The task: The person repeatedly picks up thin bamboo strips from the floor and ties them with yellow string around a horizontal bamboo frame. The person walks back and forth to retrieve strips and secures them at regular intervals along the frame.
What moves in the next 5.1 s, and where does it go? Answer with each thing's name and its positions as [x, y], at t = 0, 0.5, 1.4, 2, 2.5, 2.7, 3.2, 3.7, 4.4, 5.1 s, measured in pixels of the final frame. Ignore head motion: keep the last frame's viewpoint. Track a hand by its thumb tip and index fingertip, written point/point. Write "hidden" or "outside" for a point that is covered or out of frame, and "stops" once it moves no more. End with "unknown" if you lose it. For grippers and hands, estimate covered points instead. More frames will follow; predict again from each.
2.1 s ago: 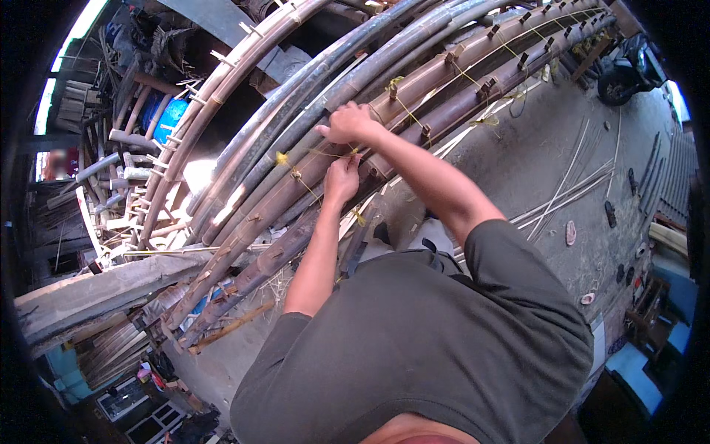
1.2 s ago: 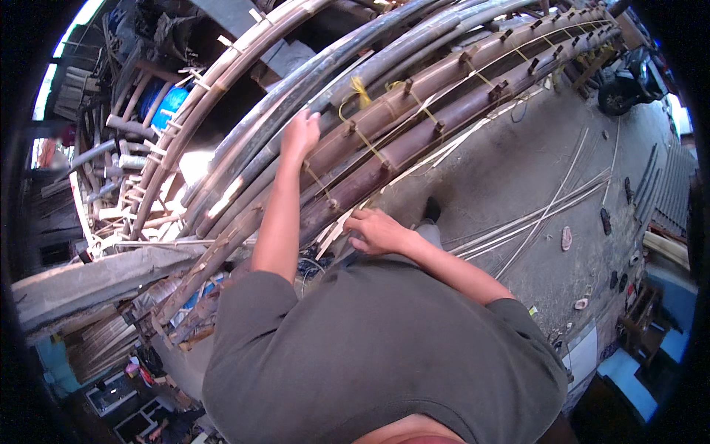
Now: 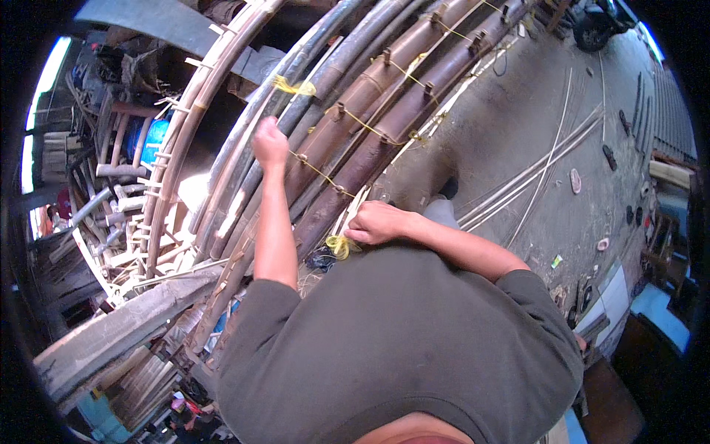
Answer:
thin bamboo strip: [532, 173] [532, 173] [532, 173] [537, 170] [574, 161] [614, 155] [607, 37] outside outside outside
yellow string bundle: [338, 245] [376, 225] hidden hidden hidden hidden hidden hidden hidden hidden
left hand: [276, 123]/[279, 123] [335, 73]/[325, 71] [539, 120]/[536, 117] [535, 144]/[521, 131] [537, 139]/[523, 137] [542, 127]/[529, 127] [584, 62]/[577, 53] [469, 20]/[461, 34] outside outside
right hand: [350, 234]/[362, 230] [491, 196]/[494, 194] [539, 199]/[534, 205] [528, 177]/[529, 182] [564, 176]/[564, 181] [602, 174]/[599, 178] [621, 38]/[615, 35] [512, 7]/[505, 8] [573, 29]/[569, 30] [593, 13]/[590, 14]

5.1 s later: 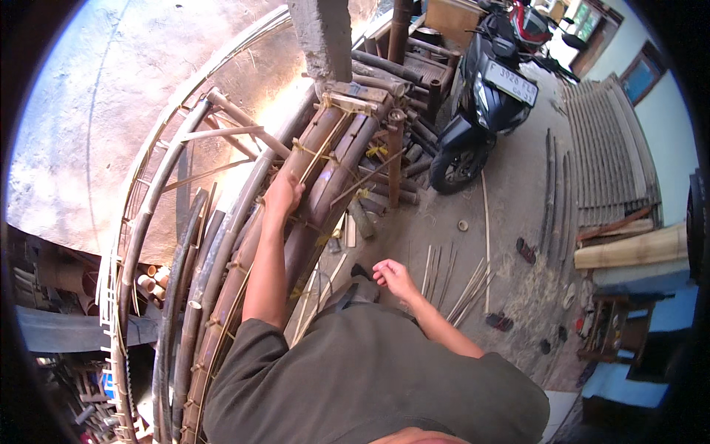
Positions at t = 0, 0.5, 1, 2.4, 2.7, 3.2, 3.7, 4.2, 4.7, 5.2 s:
thin bamboo strip: [251, 272] [256, 239] [266, 217] [300, 164] [305, 164] [274, 225] [251, 278] [252, 271] [260, 251] [234, 310]
yellow string bundle: [377, 151] [377, 151] [377, 151] [315, 108] [441, 144] [411, 153] [381, 162] [381, 162] [381, 162] hidden
yellow string bundle: hidden hidden hidden hidden hidden [315, 104] [292, 149] [292, 149] hidden hidden
yellow string bundle: hidden hidden hidden hidden hidden hidden [287, 179] [293, 257] [331, 203] [326, 231]
yellow string bundle: hidden hidden hidden hidden hidden hidden hidden [241, 233] [250, 186] hidden
left hand: [298, 185]/[295, 183] [314, 172]/[312, 171] [316, 166]/[316, 169] [348, 123]/[343, 128] [346, 123]/[344, 127] [294, 113]/[288, 116] [289, 230]/[283, 231] [280, 220]/[281, 222] [247, 195]/[247, 198] [260, 278]/[253, 275]
right hand: [382, 262]/[376, 267] [358, 179]/[350, 185] [279, 147]/[291, 145] [310, 105]/[315, 107] [385, 133]/[393, 137] [375, 160]/[378, 160] [295, 203]/[292, 210] [292, 246]/[309, 247] [322, 238]/[314, 241] [266, 265]/[261, 276]

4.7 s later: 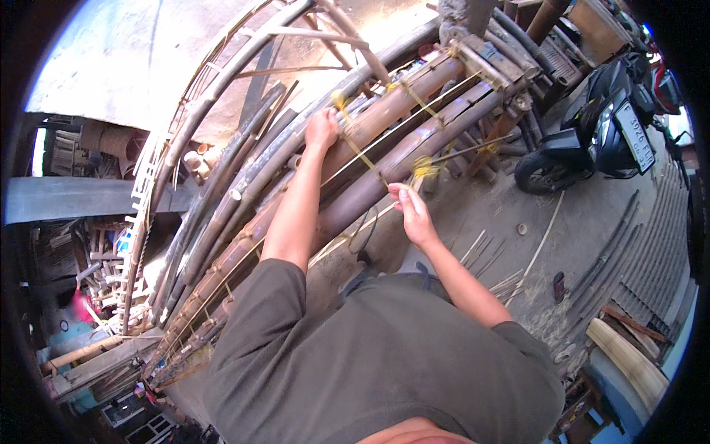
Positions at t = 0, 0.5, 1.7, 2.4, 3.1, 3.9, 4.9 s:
thin bamboo strip: [324, 182] [273, 229] [260, 239] [258, 242] [228, 272] stops
yellow string bundle: [423, 170] [404, 197] hidden hidden hidden hidden hidden
left hand: [332, 112]/[331, 114] [313, 203]/[306, 197] [258, 187]/[256, 180] [259, 238]/[263, 235] [224, 222]/[226, 219] [227, 265]/[231, 259] [216, 291]/[215, 281]
right hand: [395, 197]/[386, 194] [325, 201]/[314, 209] [303, 266]/[291, 276] [239, 279]/[260, 282] [255, 316]/[252, 306] [236, 318]/[248, 314] [186, 307]/[190, 309]

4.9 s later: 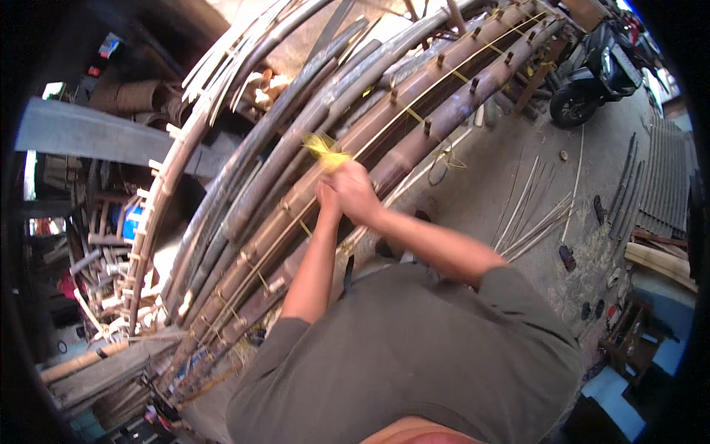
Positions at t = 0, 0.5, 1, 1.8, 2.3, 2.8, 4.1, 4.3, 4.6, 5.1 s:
thin bamboo strip: [364, 150] [360, 154] [348, 160] [340, 170] [326, 180] [326, 180] [326, 180] [326, 180] [277, 248] [283, 238]
yellow string bundle: [326, 153] [370, 236] hidden hidden hidden hidden hidden hidden hidden hidden
yellow string bundle: hidden [299, 209] [317, 107] [329, 138] [329, 138] hidden hidden hidden hidden hidden
yellow string bundle: hidden hidden hidden [259, 261] [221, 159] [268, 205] hidden hidden hidden hidden
yellow string bundle: hidden hidden hidden [254, 195] [301, 269] [324, 275] [324, 275] hidden hidden hidden
yellow string bundle: hidden hidden hidden hidden hidden hidden [221, 223] [223, 235] [227, 254] hidden
yellow string bundle: hidden hidden hidden hidden hidden hidden hidden hidden [227, 279] [214, 328]
left hand: [347, 175]/[342, 166] [348, 164]/[346, 166] [316, 126]/[316, 128] [301, 212]/[302, 209] [263, 171]/[269, 170] [246, 249]/[245, 247] [235, 218]/[238, 215] [214, 261]/[217, 257] [246, 302]/[243, 292] [238, 296]/[243, 291]
right hand: [329, 169]/[329, 179] [364, 211]/[377, 215] [352, 254]/[351, 247] [257, 190]/[277, 198] [309, 279]/[319, 278] [296, 290]/[289, 294] [286, 319]/[293, 314] [274, 340]/[267, 325] [258, 313]/[254, 317] [200, 314]/[214, 316]

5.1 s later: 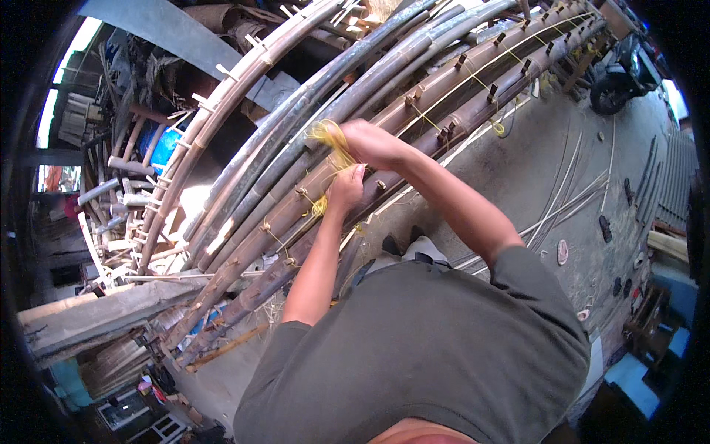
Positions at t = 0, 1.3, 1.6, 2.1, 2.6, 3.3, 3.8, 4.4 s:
thin bamboo strip: [419, 118] [391, 143] [386, 143] [386, 144] [351, 179] [360, 172] [344, 184] [344, 184]
yellow string bundle: hidden [277, 231] [264, 215] [296, 150] hidden hidden hidden hidden
yellow string bundle: hidden hidden [302, 254] [321, 264] hidden hidden hidden hidden
yellow string bundle: hidden hidden hidden hidden hidden [288, 253] [289, 318] hidden
yellow string bundle: [319, 205] [283, 184] [283, 184] [283, 184] hidden hidden hidden hidden
left hand: [361, 167]/[361, 168] [325, 206]/[326, 198] [320, 206]/[325, 206] [295, 148]/[294, 150] [278, 238]/[278, 230] [290, 242]/[293, 238] [252, 187]/[257, 184] [267, 169]/[260, 160]
right hand: [335, 155]/[343, 171] [269, 188]/[285, 178] [308, 233]/[324, 238] [332, 265]/[342, 262] [300, 237]/[295, 246] [245, 254]/[259, 258] [287, 299]/[301, 299] [399, 261]/[409, 259]

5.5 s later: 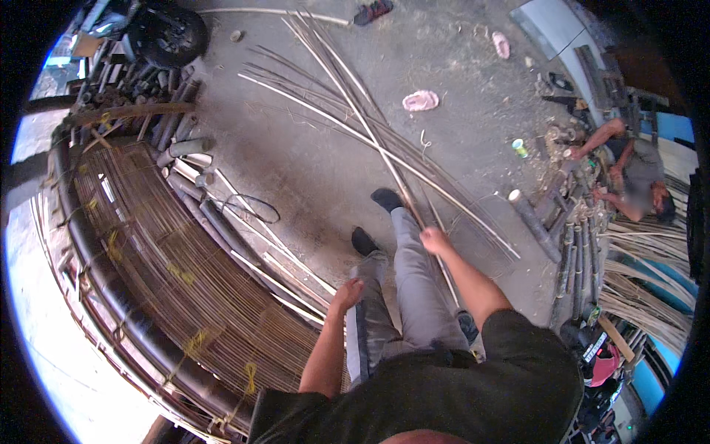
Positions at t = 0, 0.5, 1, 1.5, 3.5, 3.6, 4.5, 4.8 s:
thin bamboo strip: [388, 153] [372, 140] [322, 95] [101, 211] [80, 281] [82, 274] [78, 258] [79, 257]
yellow string bundle: hidden hidden hidden hidden hidden hidden [69, 252] [73, 230]
left hand: [362, 281]/[358, 278] [373, 263]/[366, 265] [360, 257]/[355, 257] [234, 306]/[215, 303] [62, 229]/[64, 232] [64, 225]/[66, 228] [70, 194]/[71, 199] [70, 197]/[75, 196]
right hand: [422, 234]/[426, 236] [409, 166]/[412, 165] [395, 138]/[399, 139] [68, 265]/[72, 266] [122, 156]/[123, 159] [119, 154]/[120, 157] [54, 230]/[60, 224] [48, 212]/[55, 208]

